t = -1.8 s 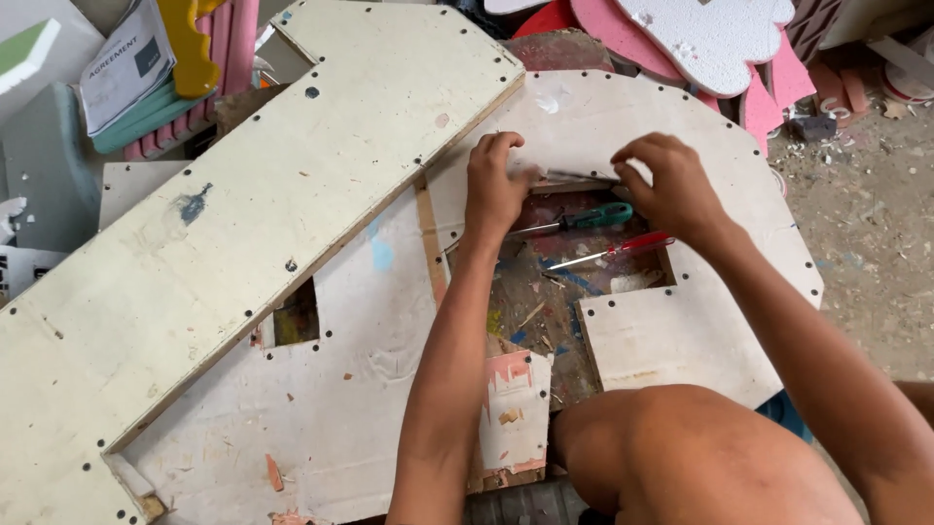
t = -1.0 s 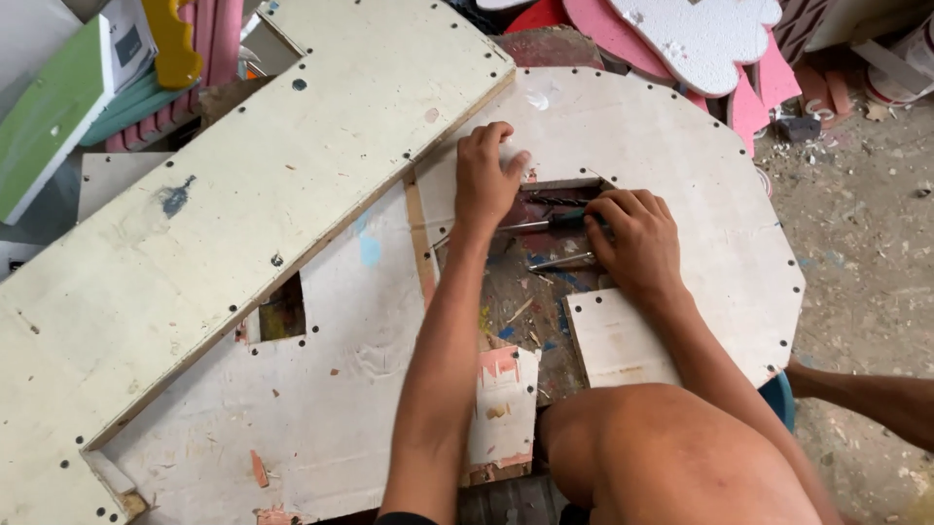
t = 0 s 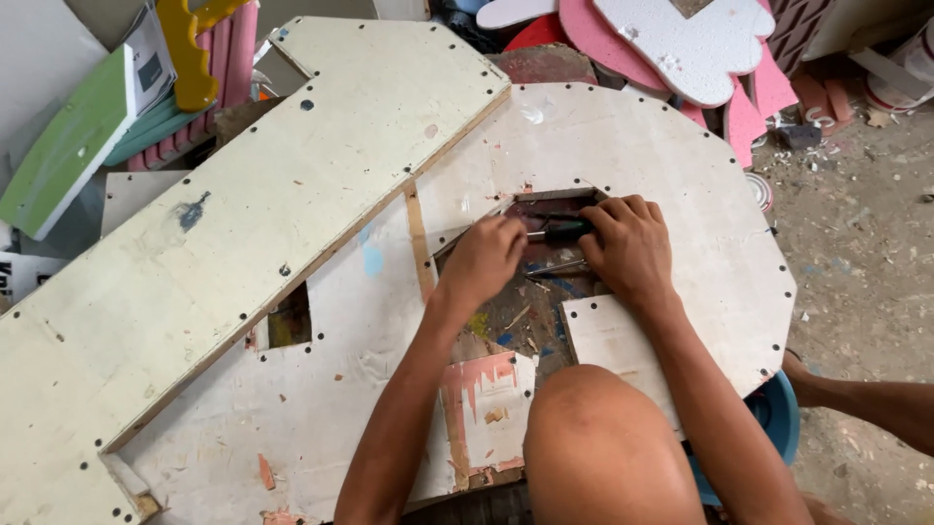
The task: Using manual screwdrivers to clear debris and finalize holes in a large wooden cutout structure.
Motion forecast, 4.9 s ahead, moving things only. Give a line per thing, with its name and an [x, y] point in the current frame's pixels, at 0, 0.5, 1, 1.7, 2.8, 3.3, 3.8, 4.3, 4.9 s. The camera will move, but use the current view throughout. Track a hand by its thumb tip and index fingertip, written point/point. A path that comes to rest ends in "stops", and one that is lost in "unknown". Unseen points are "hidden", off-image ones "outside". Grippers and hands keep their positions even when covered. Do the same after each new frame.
green-handled screwdriver: [546, 233] [548, 233] [556, 231] [612, 144] [563, 207] [571, 253] [507, 255] stops
red-handled screwdriver: [574, 265] [574, 265] [574, 265] [574, 265] [574, 265] [574, 265] [573, 269] [594, 189] [542, 162]
left hand: [517, 240]/[521, 235] [527, 176]/[534, 176] [525, 180]/[531, 183] [526, 181]/[527, 184] [522, 181]/[512, 187] [528, 185]/[536, 181] [533, 189]/[529, 185] [522, 184]/[535, 182] [532, 189]/[530, 183]
right hand: [589, 233]/[584, 213] [590, 236]/[585, 219] [596, 240]/[591, 214] [596, 171]/[600, 170] [573, 221]/[569, 207] [578, 262]/[564, 239] [589, 259]/[586, 251] [616, 200]/[619, 191] [578, 167]/[578, 150]

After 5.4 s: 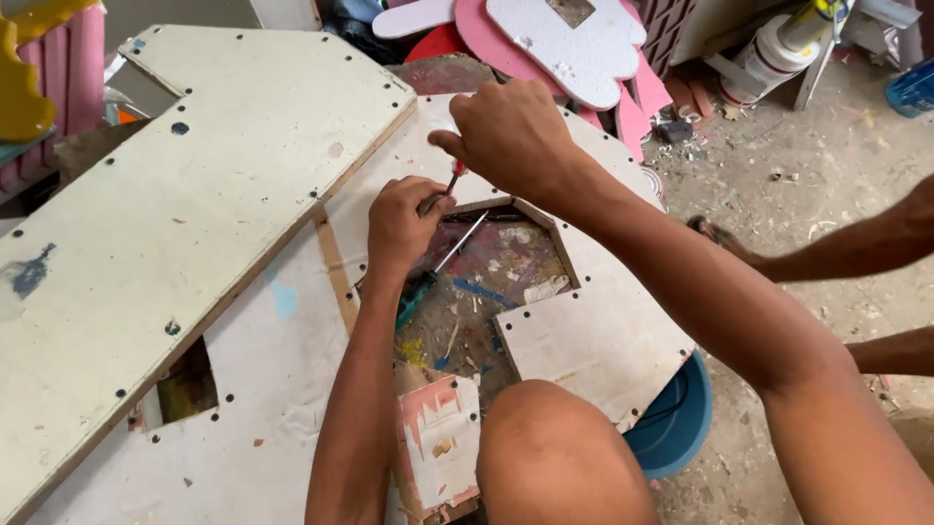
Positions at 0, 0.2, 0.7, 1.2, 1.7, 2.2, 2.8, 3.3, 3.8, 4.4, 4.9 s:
red-handled screwdriver: [455, 176] [463, 158] [477, 148] [436, 155] [441, 166] [427, 169] [435, 178] [439, 165] [421, 168] [445, 166] [424, 166]
left hand: [455, 199]/[448, 192] [453, 196]/[449, 198] [461, 196]/[450, 192] [446, 199]/[449, 195] [438, 195]/[450, 193] [434, 197]/[451, 193] [442, 195]/[454, 188] stops
right hand: [431, 143]/[487, 139] [460, 159]/[462, 132] [474, 128]/[453, 110] [453, 134]/[437, 108] [438, 138]/[466, 126] [440, 144]/[457, 139] [426, 136]/[489, 156] [437, 145]/[473, 134] [451, 156]/[470, 143] [456, 143]/[485, 132] [449, 162]/[451, 136]

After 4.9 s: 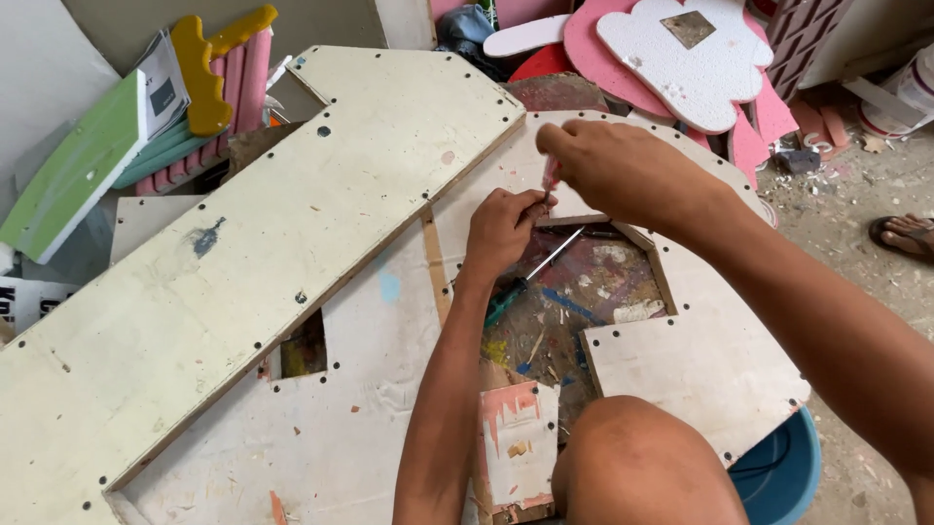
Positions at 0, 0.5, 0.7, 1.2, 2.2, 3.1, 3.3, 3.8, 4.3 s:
red-handled screwdriver: [550, 176] [554, 177] [564, 178] [553, 184] [569, 184] [554, 187] [567, 186] [553, 184] [551, 187]
right hand: [561, 176]/[565, 152] [553, 157]/[579, 151] [566, 150]/[582, 147] [554, 170]/[575, 161] [552, 165]/[599, 163] [552, 166]/[580, 166] [574, 138]/[606, 168] [535, 151]/[602, 174] [535, 156]/[590, 171]

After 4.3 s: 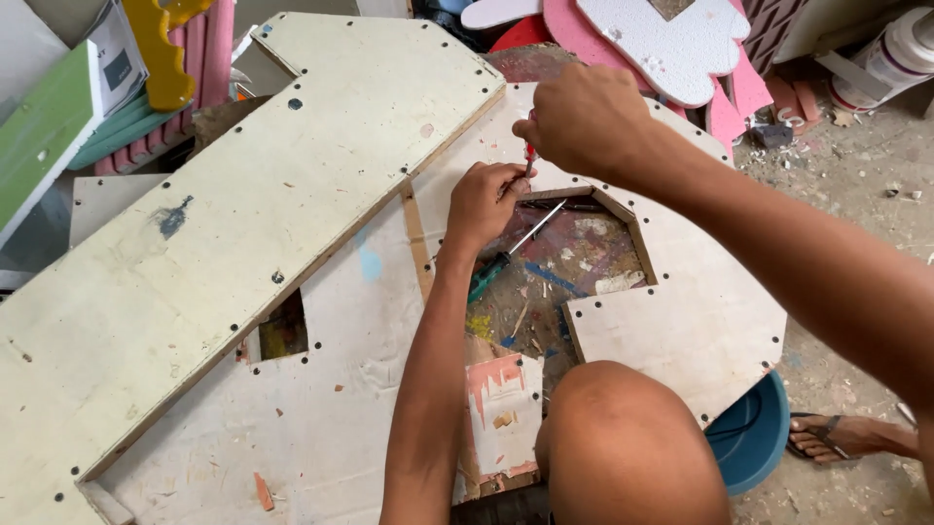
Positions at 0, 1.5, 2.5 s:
red-handled screwdriver: [530, 155] [534, 169] [617, 250]
left hand: [525, 179]/[534, 172] [502, 171]/[515, 149] [514, 253]/[515, 249]
right hand: [512, 123]/[568, 137] [555, 137]/[566, 149] [636, 229]/[634, 262]

